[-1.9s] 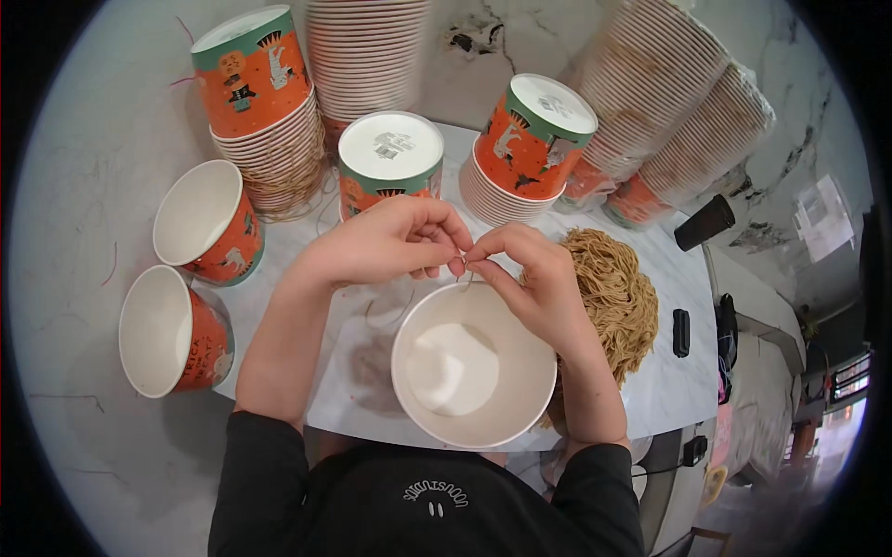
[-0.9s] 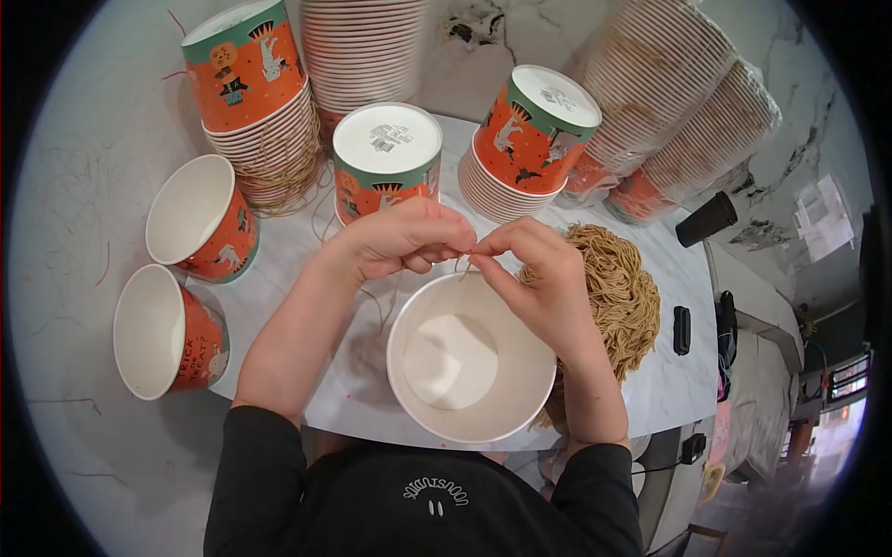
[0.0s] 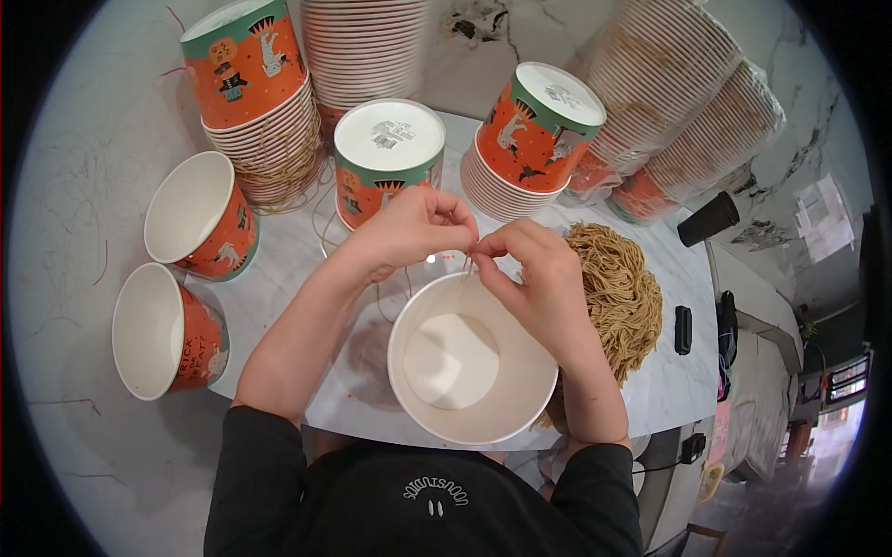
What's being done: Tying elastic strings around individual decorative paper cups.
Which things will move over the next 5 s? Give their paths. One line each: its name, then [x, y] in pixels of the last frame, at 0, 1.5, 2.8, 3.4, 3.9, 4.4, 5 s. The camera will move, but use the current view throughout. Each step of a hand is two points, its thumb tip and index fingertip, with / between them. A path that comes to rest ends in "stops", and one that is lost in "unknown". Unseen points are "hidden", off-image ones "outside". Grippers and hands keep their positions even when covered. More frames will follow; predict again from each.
orange paper cup with white interior: [471, 358] [469, 344] [466, 341] [469, 349] [455, 370] [453, 344] [448, 312]
tan elastic string: [468, 260] [485, 242] [467, 243] [482, 247] [462, 234] [442, 220] [464, 239]
left hand: [470, 247]/[471, 247] [480, 235]/[477, 224] [452, 232]/[450, 231] [478, 245]/[493, 220] [478, 265]/[493, 242] [384, 184]/[347, 169] [429, 241]/[438, 208]
right hand: [484, 262]/[488, 253] [493, 237]/[493, 234] [485, 266]/[492, 257] [479, 265]/[484, 245] [458, 301]/[461, 275] [484, 262]/[490, 257] [502, 233]/[505, 213]

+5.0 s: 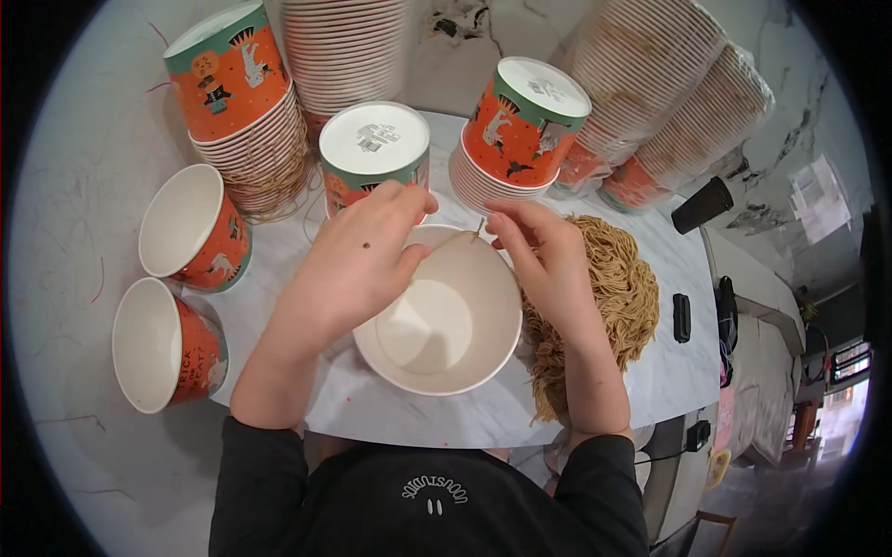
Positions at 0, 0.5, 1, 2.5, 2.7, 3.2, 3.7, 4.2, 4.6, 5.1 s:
orange paper cup with white interior: [439, 312] [438, 309] [426, 324] [427, 327] [430, 347] [463, 286] stops
tan elastic string: [453, 238] [450, 227] [464, 238] [396, 214] [386, 211] [442, 244] [485, 251] [473, 296] [479, 279] [493, 286]
left hand: [418, 242]/[426, 208] [396, 215]/[427, 185] [438, 219]/[441, 181] [308, 146]/[300, 87] [303, 169]/[279, 98] [393, 236]/[405, 158] [432, 272]/[447, 260] [464, 302]/[456, 314] [473, 291]/[453, 328] [477, 276]/[435, 324]
right hand: [492, 230]/[494, 210] [474, 243]/[476, 232] [479, 234]/[477, 215] [472, 252]/[473, 227] [463, 267]/[464, 258] [491, 259]/[501, 190] [563, 225]/[555, 228] [483, 319]/[462, 270] [490, 297]/[484, 291] [489, 290]/[483, 283]

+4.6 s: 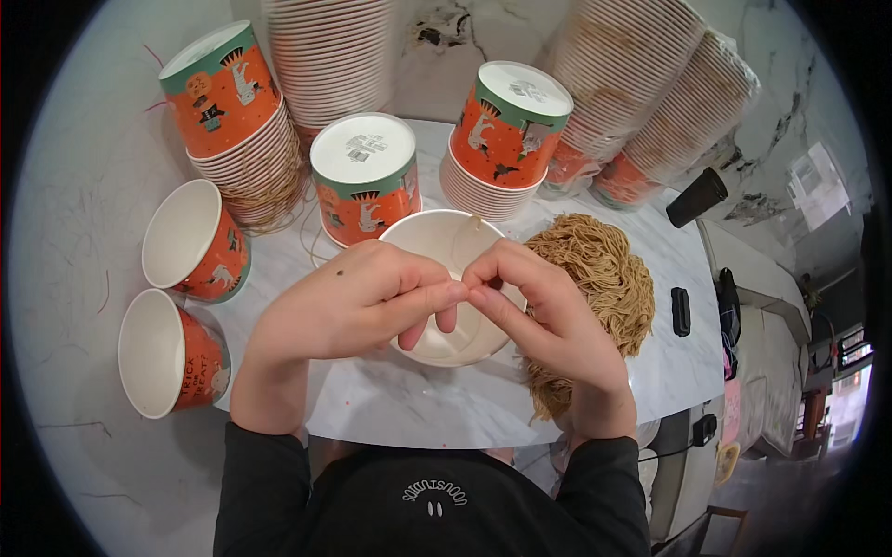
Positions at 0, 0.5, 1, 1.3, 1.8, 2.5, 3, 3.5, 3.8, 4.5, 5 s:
orange paper cup with white interior: [449, 285] [449, 285] [430, 270] [438, 329] [461, 304] [441, 285] [478, 292] [512, 344] [520, 337] [429, 343] [430, 339]
tan elastic string: [464, 278] [477, 285] [485, 303] [482, 281] [489, 262] [474, 253] [471, 233] [462, 259] [466, 245] [428, 295] [425, 299]
left hand: [458, 291]/[441, 328] [461, 276]/[422, 324] [424, 324]/[453, 290] [459, 297]/[473, 247] [457, 284]/[489, 226] [458, 259]/[472, 232] [452, 257]/[464, 246] [459, 257]/[459, 238] [447, 245]/[451, 201] [433, 249]/[436, 235] [427, 232]/[436, 230]
right hand: [475, 296]/[469, 290] [473, 289]/[468, 283] [513, 310]/[508, 288] [500, 298]/[496, 278] [501, 280]/[503, 259] [489, 272]/[486, 253] [515, 261]/[509, 238] [470, 268]/[467, 251] [478, 251]/[468, 242] [463, 250]/[456, 241] [462, 246]/[460, 239]

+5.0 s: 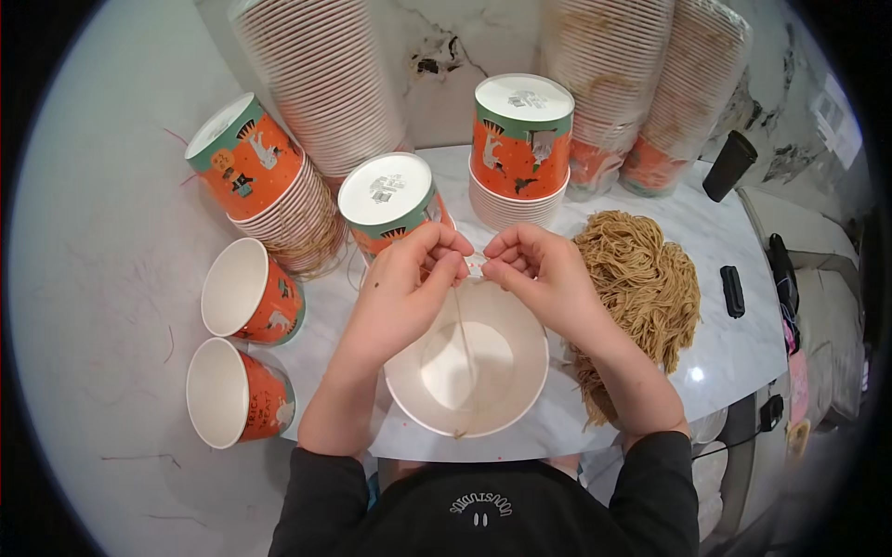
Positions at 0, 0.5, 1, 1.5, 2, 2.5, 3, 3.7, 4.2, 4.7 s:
orange paper cup with white interior: [467, 358] [466, 358] [462, 359] [460, 369] [466, 379] [456, 382] [429, 381] [476, 406] [481, 385] [484, 381]
tan elastic string: [461, 320] [423, 355] [416, 351] [411, 363] [420, 372] [405, 378] [389, 364] [438, 386] [443, 367] [446, 368]
left hand: [453, 258]/[462, 254] [441, 283]/[432, 274] [455, 270]/[446, 259] [449, 291]/[452, 288] [455, 290]/[456, 295] [460, 293]/[456, 300] [458, 289]/[463, 288] [460, 294]/[466, 301] [464, 285]/[461, 275] [466, 281]/[464, 275]
right hand: [489, 266]/[488, 258] [482, 264]/[483, 261] [477, 266]/[473, 259] [466, 296]/[466, 282] [458, 313]/[472, 298] [472, 307]/[471, 297] [472, 291]/[468, 280] [479, 317]/[472, 304] [482, 289]/[482, 280] [484, 277]/[483, 272]

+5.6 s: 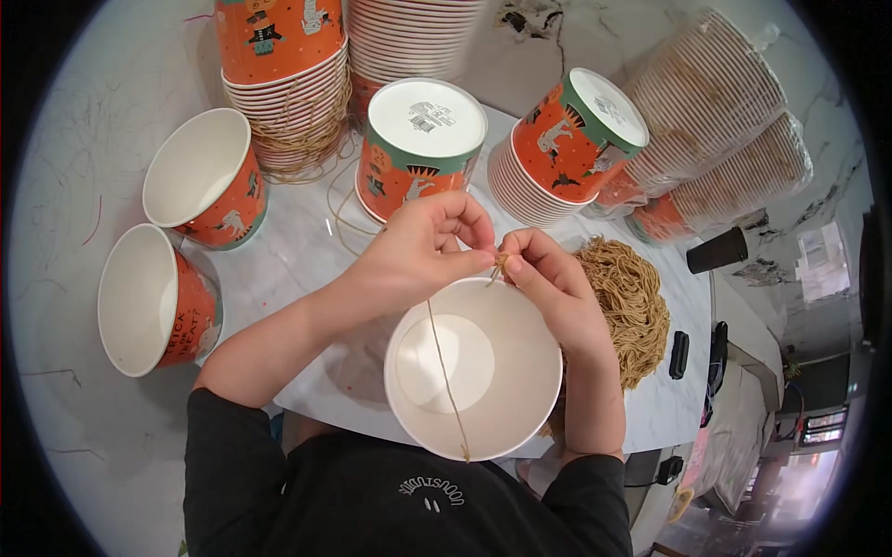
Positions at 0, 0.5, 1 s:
left hand: [493, 258]/[488, 240] [485, 265]/[480, 264] [473, 253]/[472, 255]
right hand: [506, 259]/[499, 259] [497, 269]/[502, 263] [496, 283]/[507, 277]

